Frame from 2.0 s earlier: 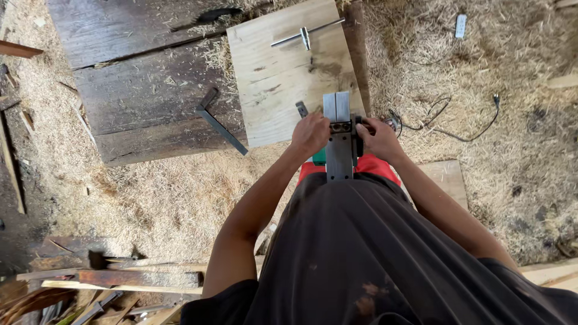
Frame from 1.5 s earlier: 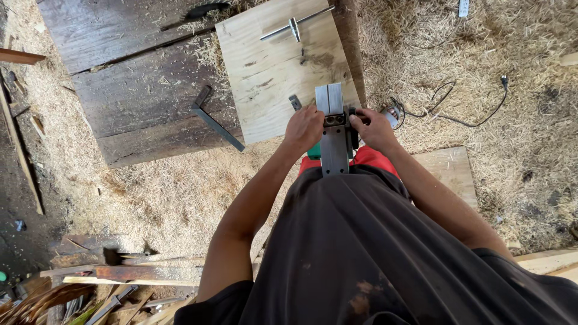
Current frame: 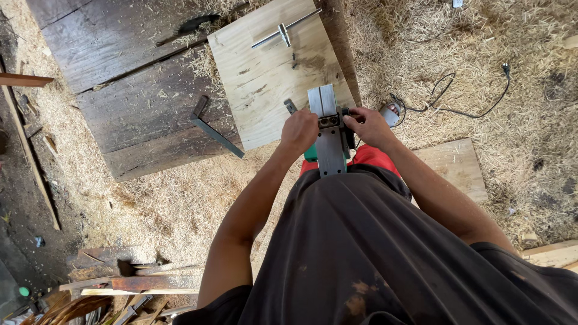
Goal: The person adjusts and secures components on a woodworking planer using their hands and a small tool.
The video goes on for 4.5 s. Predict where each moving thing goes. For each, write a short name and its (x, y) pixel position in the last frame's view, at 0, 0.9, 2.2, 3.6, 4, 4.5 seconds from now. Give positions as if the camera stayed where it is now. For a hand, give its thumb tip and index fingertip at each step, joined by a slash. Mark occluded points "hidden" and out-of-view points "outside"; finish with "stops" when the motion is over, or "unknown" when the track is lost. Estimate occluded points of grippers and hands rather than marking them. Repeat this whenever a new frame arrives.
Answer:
metal sliding T-handle wrench: (284, 30) (284, 30) (223, 76) (254, 81) (211, 105) (237, 34)
small silver socket: (287, 41) (287, 41) hidden hidden (187, 161) hidden
green and silver electric planer: (328, 131) (318, 131) (268, 205) (225, 191) (225, 191) (241, 192)
left hand: (316, 124)/(313, 125) (320, 118)/(319, 120) (206, 89)/(201, 100) (192, 135)/(203, 149) (181, 165)/(181, 156) (236, 190)/(235, 181)
right hand: (341, 116)/(345, 108) (328, 113)/(331, 105) (288, 201)/(294, 187) (243, 98)/(243, 112) (209, 106)/(212, 104) (260, 147)/(265, 146)

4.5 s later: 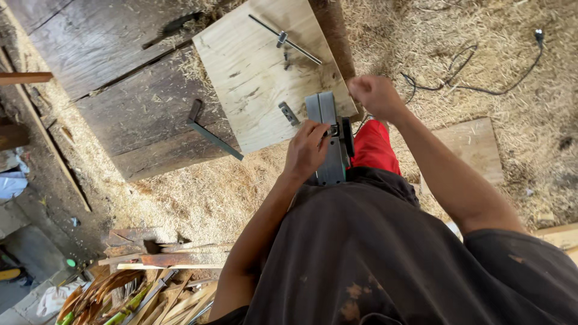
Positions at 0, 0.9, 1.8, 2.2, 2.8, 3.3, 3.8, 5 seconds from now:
green and silver electric planer: (329, 140) (381, 85) (386, 74) (380, 63) (393, 50) (410, 22) (414, 3) outside
left hand: (328, 136)/(327, 125) (385, 82)/(398, 72) (407, 61)/(398, 45) (331, 1)/outside (372, 25)/(363, 27) (387, 18)/(384, 9) outside outside
right hand: (350, 85)/(351, 86) (422, 56)/(414, 60) (422, 47)/(414, 51) (413, 38)/(413, 32) (427, 26)/(428, 17) outside outside outside

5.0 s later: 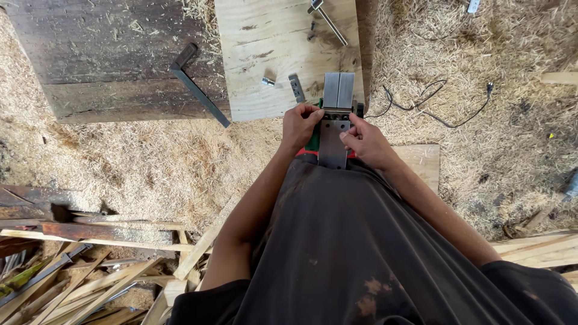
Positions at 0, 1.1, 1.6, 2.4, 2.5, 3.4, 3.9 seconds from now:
green and silver electric planer: (336, 122) (361, 100) (362, 100) (363, 101) (361, 100) (354, 82) (351, 72)
left hand: (325, 107)/(322, 107) (346, 85)/(341, 89) (347, 86)/(344, 90) (350, 87)/(345, 91) (349, 85)/(343, 90) (345, 64)/(338, 66) (342, 52)/(336, 55)
right hand: (342, 136)/(350, 113) (355, 114)/(370, 98) (378, 115)/(378, 96) (379, 114)/(379, 95) (377, 112)/(378, 94) (373, 88)/(371, 73) (367, 82)/(368, 64)

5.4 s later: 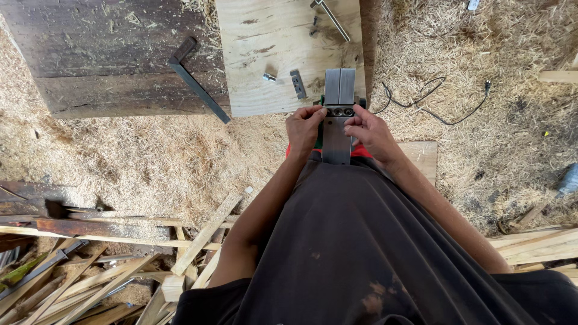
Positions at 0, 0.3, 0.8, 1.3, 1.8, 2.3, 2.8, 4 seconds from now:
green and silver electric planer: (339, 117) (341, 119) (345, 119) (347, 117) (356, 117) (359, 117) (358, 116) (352, 118)
left hand: (326, 103)/(324, 102) (328, 107)/(326, 103) (333, 103)/(330, 102) (343, 101)/(333, 98) (347, 97)/(331, 90) (346, 114)/(344, 104) (345, 112)/(344, 101) (339, 115)/(338, 104)
right hand: (348, 130)/(356, 105) (351, 132)/(357, 107) (355, 131)/(361, 107) (357, 128)/(363, 105) (376, 123)/(379, 105) (372, 129)/(376, 107) (367, 128)/(374, 104) (364, 129)/(368, 107)

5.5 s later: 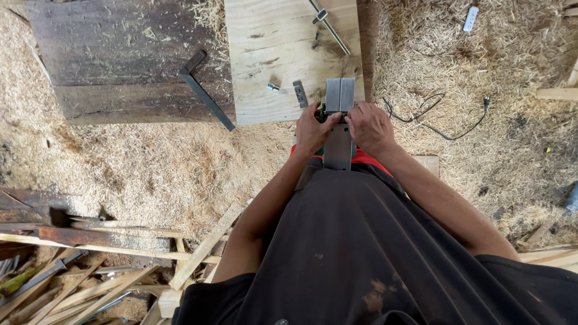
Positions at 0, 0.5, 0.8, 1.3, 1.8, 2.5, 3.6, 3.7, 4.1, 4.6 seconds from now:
small silver socket: (273, 88) (275, 83) (310, 92) hidden hidden hidden (331, 100) (329, 101) (333, 102) (350, 102)
green and silver electric planer: (339, 125) (338, 120) (342, 114) (344, 112) (347, 106) (344, 107) (343, 105) (342, 105) (346, 105) (348, 107)
left hand: (346, 107)/(321, 94) (279, 66)/(268, 68) (320, 90)/(318, 81) (338, 110)/(337, 97) (338, 106)/(345, 95) (344, 104)/(329, 93) (338, 107)/(331, 87) (340, 106)/(327, 91) (342, 102)/(335, 95) (360, 103)/(352, 95)
right hand: (341, 116)/(348, 113) (364, 103)/(361, 105) (365, 94)/(359, 91) (372, 94)/(362, 93) (375, 87)/(365, 88) (373, 89)/(364, 88) (371, 89)/(362, 88) (371, 88)/(361, 88) (376, 89)/(366, 88) (379, 87)/(368, 86)

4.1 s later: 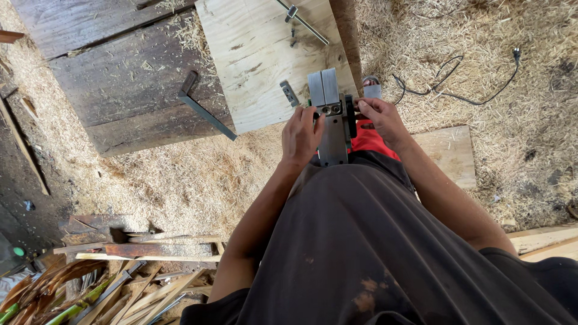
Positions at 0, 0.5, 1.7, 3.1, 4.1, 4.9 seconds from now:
small silver socket: (316, 116) (333, 113) (337, 108) (328, 106) hidden hidden
left hand: (325, 115)/(316, 109) (343, 112)/(333, 106) (345, 115)/(335, 93) (333, 104)/(327, 96) (326, 115)/(326, 106) (329, 118)/(320, 117)

